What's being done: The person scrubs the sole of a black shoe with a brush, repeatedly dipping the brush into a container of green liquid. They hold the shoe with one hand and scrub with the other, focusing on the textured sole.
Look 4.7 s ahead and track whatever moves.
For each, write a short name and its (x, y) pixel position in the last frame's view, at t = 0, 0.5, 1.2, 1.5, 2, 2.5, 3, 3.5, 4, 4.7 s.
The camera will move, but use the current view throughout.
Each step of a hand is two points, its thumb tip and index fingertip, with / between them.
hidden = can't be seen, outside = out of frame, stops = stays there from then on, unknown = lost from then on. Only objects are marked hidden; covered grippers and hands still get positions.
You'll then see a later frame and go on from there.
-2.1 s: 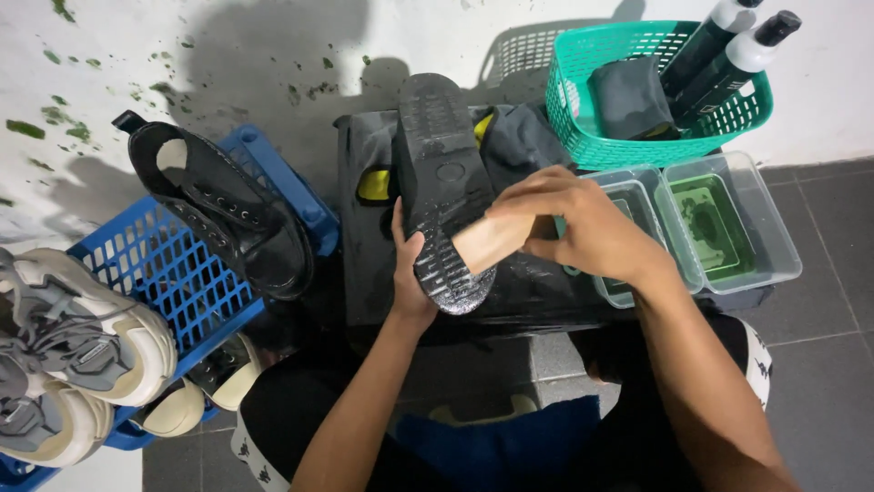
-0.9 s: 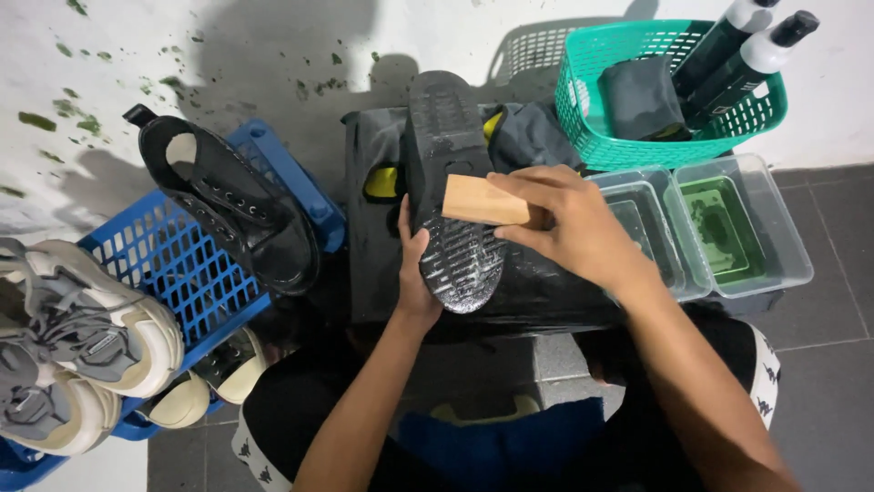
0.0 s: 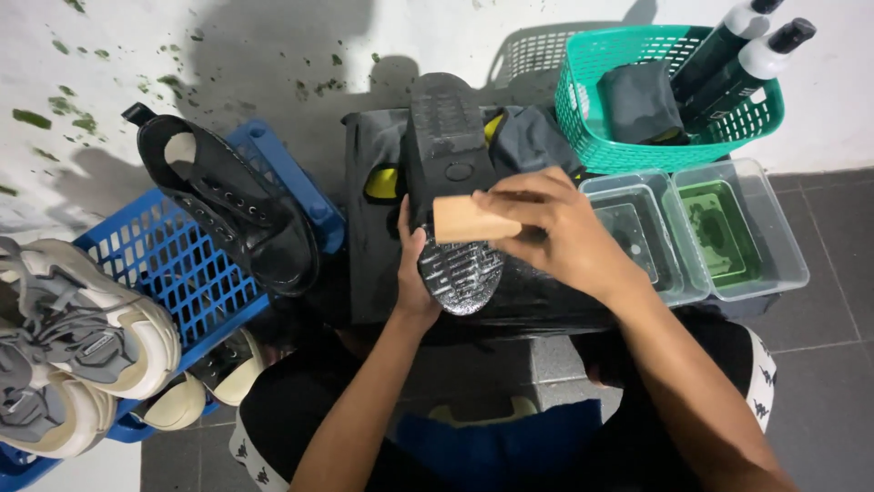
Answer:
wooden scrub brush: (481, 217) (487, 210) (518, 224) (515, 214) (511, 223) (505, 211) (507, 229) (515, 220) (516, 209) (494, 197)
right hand: (492, 241)/(482, 209) (496, 237)/(488, 211) (528, 243)/(519, 214) (524, 238)/(520, 212) (520, 241)/(514, 218) (520, 234)/(500, 206) (521, 250)/(500, 219) (531, 238)/(510, 209) (535, 228)/(510, 199) (511, 230)/(485, 185)

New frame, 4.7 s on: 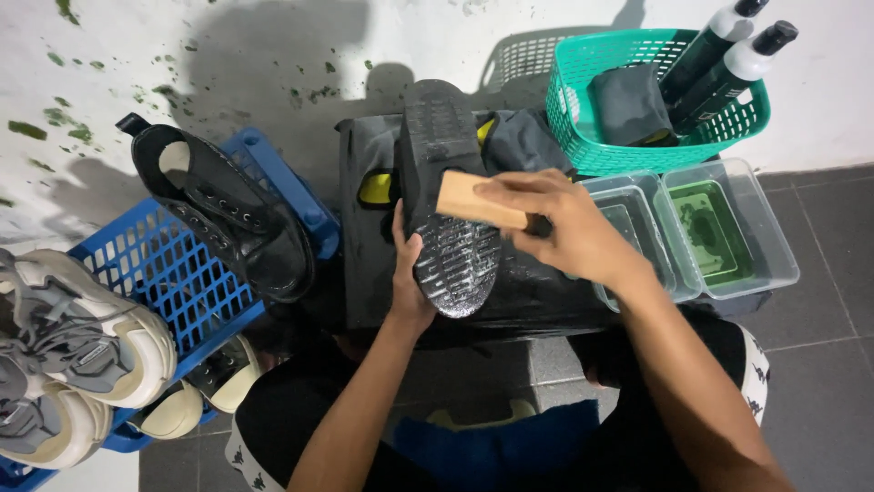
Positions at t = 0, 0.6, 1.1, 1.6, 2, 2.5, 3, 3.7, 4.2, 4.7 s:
wooden scrub brush: (485, 201) (499, 195) (501, 221) (521, 213) (515, 222) (512, 235) (514, 216) (513, 222) (513, 223) (494, 234)
left hand: (416, 236)/(401, 203) (417, 237)/(403, 202) (416, 239)/(401, 203) (417, 238)/(400, 203) (430, 246)/(401, 202) (429, 247)/(402, 201) (429, 247)/(403, 199) (430, 247)/(404, 200) (432, 246)/(403, 200) (423, 241)/(401, 202)
right hand: (503, 233)/(476, 189) (522, 224)/(492, 184) (526, 246)/(492, 209) (547, 233)/(515, 194) (540, 243)/(508, 210) (540, 249)/(500, 220) (540, 237)/(505, 210) (538, 243)/(502, 216) (542, 238)/(504, 215) (509, 257)/(484, 221)

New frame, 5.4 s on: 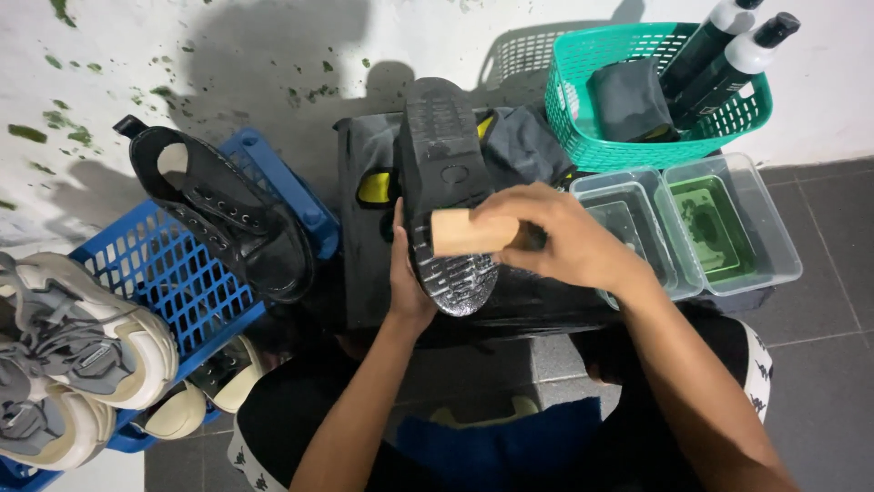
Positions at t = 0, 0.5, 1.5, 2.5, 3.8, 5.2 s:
wooden scrub brush: (478, 231) (468, 254) (484, 234) (669, 164) (727, 214) (482, 207)
left hand: (398, 227)/(401, 194) (406, 226)/(402, 197) (415, 227)/(408, 201) (428, 235)/(410, 198) (428, 236)/(409, 199) (405, 223)/(405, 198)
right hand: (495, 257)/(471, 217) (486, 272)/(457, 240) (487, 257)/(476, 221) (666, 188)/(684, 165) (717, 234)/(738, 212) (493, 238)/(475, 199)

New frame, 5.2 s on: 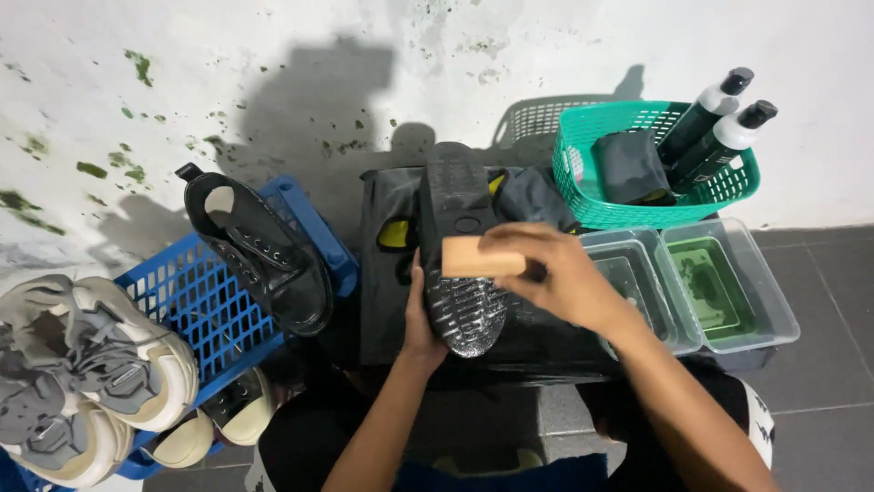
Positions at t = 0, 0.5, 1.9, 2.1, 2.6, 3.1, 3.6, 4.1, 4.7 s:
black shoe: (460, 235) (459, 240) (469, 238) (469, 246) (463, 247) (474, 247) (470, 247) stops
wooden scrub brush: (485, 257) (471, 265) (485, 264) (482, 276) (476, 282) (481, 284) (476, 289) (474, 288) (483, 289)
left hand: (417, 268)/(418, 245) (421, 269)/(425, 246) (475, 313)/(435, 249) (473, 317)/(436, 248) (477, 321)/(428, 263) (485, 340)/(432, 257) (427, 274)/(424, 255) (429, 260)/(424, 248) (428, 263)/(423, 240)
right hand: (495, 284)/(479, 250) (481, 291)/(461, 261) (498, 292)/(477, 256) (494, 298)/(469, 265) (493, 304)/(467, 263) (497, 308)/(474, 271) (495, 311)/(470, 266) (494, 309)/(467, 265) (500, 311)/(475, 272)

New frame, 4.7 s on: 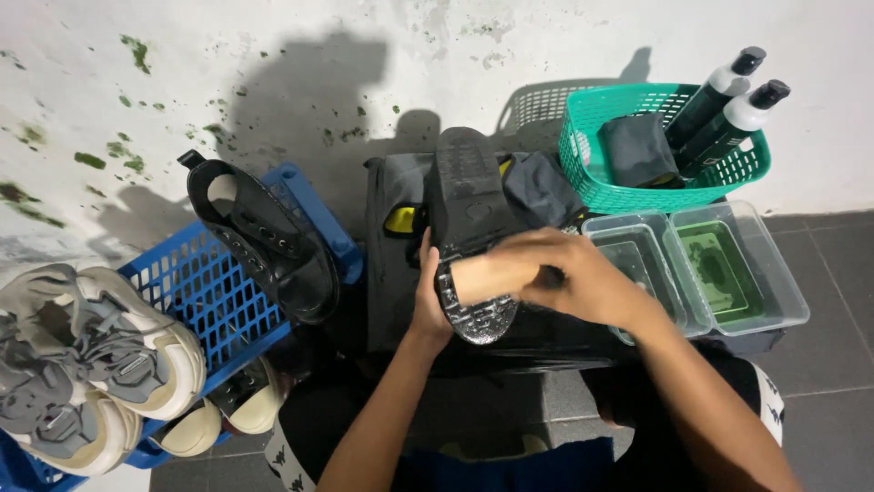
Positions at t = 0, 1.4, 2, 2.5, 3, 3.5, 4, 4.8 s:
wooden scrub brush: (494, 275) (492, 276) (490, 285) (494, 288) (488, 294) (496, 280) (497, 297) (497, 283)
right hand: (511, 297)/(486, 257) (521, 290)/(491, 279) (523, 294)/(489, 283) (515, 299)/(485, 264) (512, 303)/(476, 271) (525, 288)/(488, 256) (521, 309)/(485, 275) (518, 298)/(484, 259)

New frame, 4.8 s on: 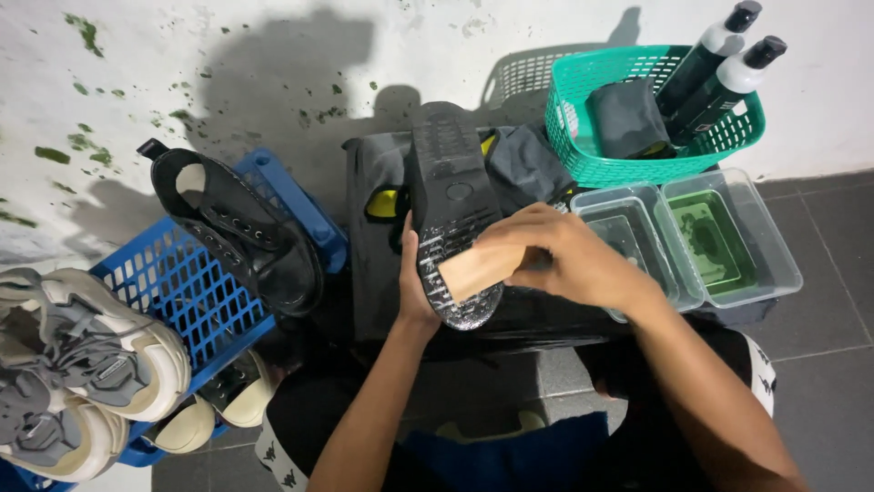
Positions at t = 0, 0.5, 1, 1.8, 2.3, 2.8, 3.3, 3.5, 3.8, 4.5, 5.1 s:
wooden scrub brush: (482, 267) (485, 290) (484, 265) (483, 301) (492, 260) (493, 267) (490, 271) (488, 271) (489, 268) (488, 284) (500, 237)
left hand: (412, 232)/(411, 207) (415, 232)/(413, 205) (416, 234)/(415, 207) (414, 235)/(410, 210) (438, 242)/(411, 203) (461, 228)/(419, 197) (476, 227)/(417, 186) (490, 198)/(416, 165) (494, 172)/(418, 141) (475, 165)/(427, 152) (422, 171)/(398, 165)
right hand: (505, 281)/(468, 242) (509, 295)/(467, 265) (513, 275)/(475, 242) (509, 304)/(469, 277) (505, 272)/(484, 225) (504, 280)/(485, 237) (504, 287)/(478, 247) (502, 286)/(476, 245) (505, 284)/(478, 244) (507, 297)/(476, 253) (514, 266)/(507, 213)

